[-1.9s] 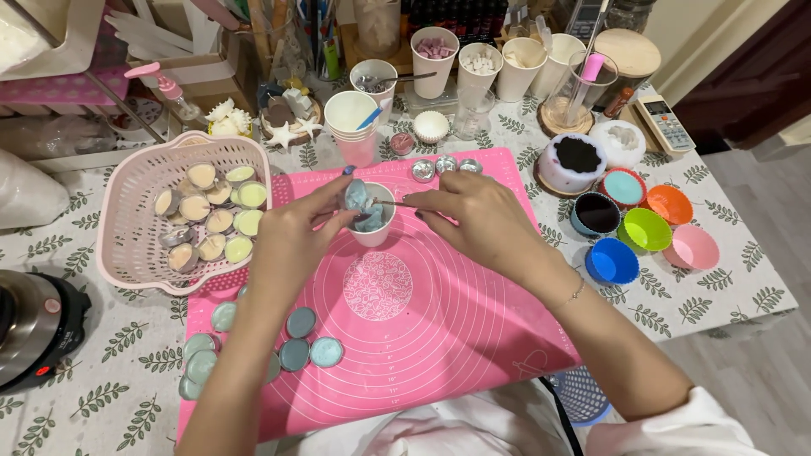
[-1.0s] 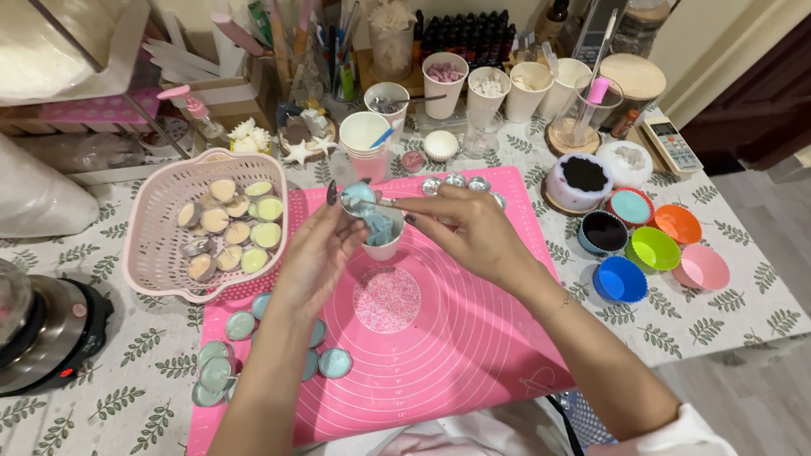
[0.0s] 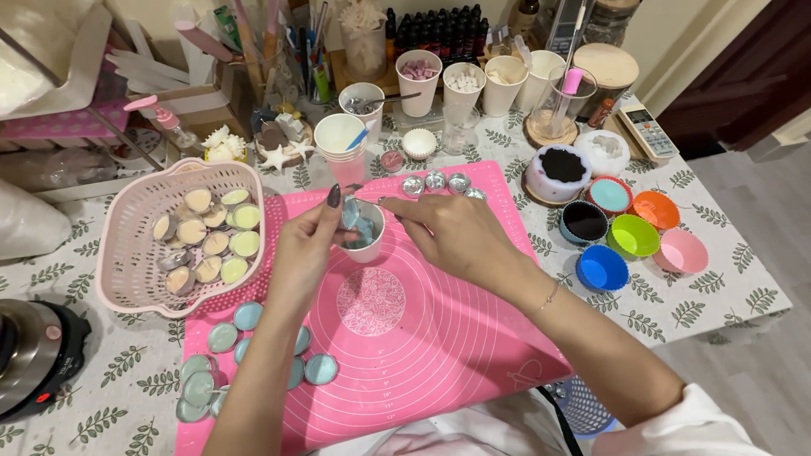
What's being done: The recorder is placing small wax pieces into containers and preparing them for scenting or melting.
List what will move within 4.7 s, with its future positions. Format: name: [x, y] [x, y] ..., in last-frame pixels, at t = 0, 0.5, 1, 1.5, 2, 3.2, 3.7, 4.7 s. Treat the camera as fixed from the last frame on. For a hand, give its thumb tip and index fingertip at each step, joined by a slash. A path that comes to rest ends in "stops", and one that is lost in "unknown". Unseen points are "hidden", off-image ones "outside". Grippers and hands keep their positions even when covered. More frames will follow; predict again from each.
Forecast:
small aluminum tealight tin: [348, 212] [344, 203] [351, 207] [343, 209] [337, 211] [341, 205] [336, 195] [344, 204]
small metal spoon with white handle: [378, 203] [370, 198] [379, 198] [371, 196] [364, 187] [367, 182] [362, 179] [374, 191]
left hand: [334, 201]/[355, 201] [326, 190]/[352, 197] [339, 191]/[358, 192] [331, 187]/[358, 191] [328, 192]/[351, 197] [335, 188]/[347, 210] [319, 173]/[352, 203] [322, 183]/[334, 205]
right hand: [403, 220]/[385, 201] [410, 221]/[380, 196] [407, 208]/[391, 197] [407, 207]/[383, 194] [396, 187]/[373, 182] [404, 176]/[383, 177] [396, 192]/[372, 179] [407, 192]/[388, 189]

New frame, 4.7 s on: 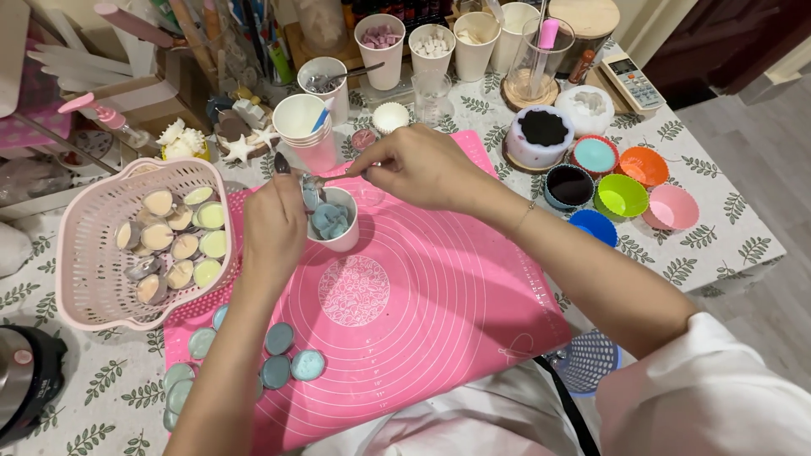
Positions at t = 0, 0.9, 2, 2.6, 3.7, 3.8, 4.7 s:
small aluminum tealight tin: [312, 193] [313, 194] [314, 199] [321, 196] [310, 199] [313, 202] [287, 191]
small metal spoon with white handle: [340, 176] [344, 189] [352, 188] [352, 196] [343, 190] [357, 191] [351, 204]
left hand: [283, 172]/[302, 195] [289, 175]/[309, 197] [297, 184]/[303, 201] [306, 178]/[318, 197] [295, 179]/[303, 190] [295, 180]/[304, 197] [263, 175]/[294, 187]
right hand: [376, 174]/[356, 172] [374, 186]/[357, 183] [387, 195]/[364, 184] [385, 210]/[364, 194] [386, 205]/[356, 185] [376, 205]/[341, 184] [383, 217]/[361, 196]

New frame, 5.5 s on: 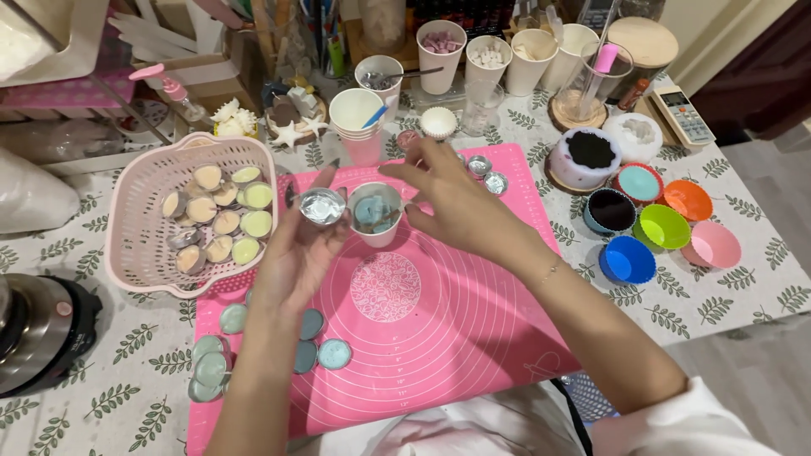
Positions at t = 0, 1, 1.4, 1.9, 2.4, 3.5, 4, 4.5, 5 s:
small aluminum tealight tin: [321, 206] [494, 265] [503, 264] [498, 277] [490, 282] [538, 214] [537, 174] [543, 173] [554, 195]
small metal spoon with white handle: [403, 205] [446, 207] stops
left hand: [293, 199]/[326, 175] [469, 268]/[497, 221] [478, 269]/[501, 226] [465, 264]/[498, 237] [458, 266]/[501, 239] [440, 262]/[445, 239] [382, 202]/[381, 165] [397, 203]/[393, 191] [387, 206]/[381, 182]
right hand: [415, 209]/[384, 173] [492, 306]/[530, 252] [499, 289]/[540, 247] [499, 309]/[521, 236] [489, 318]/[501, 256] [565, 215]/[544, 218] [583, 144]/[520, 168] [586, 141]/[519, 183] [540, 223]/[581, 170]

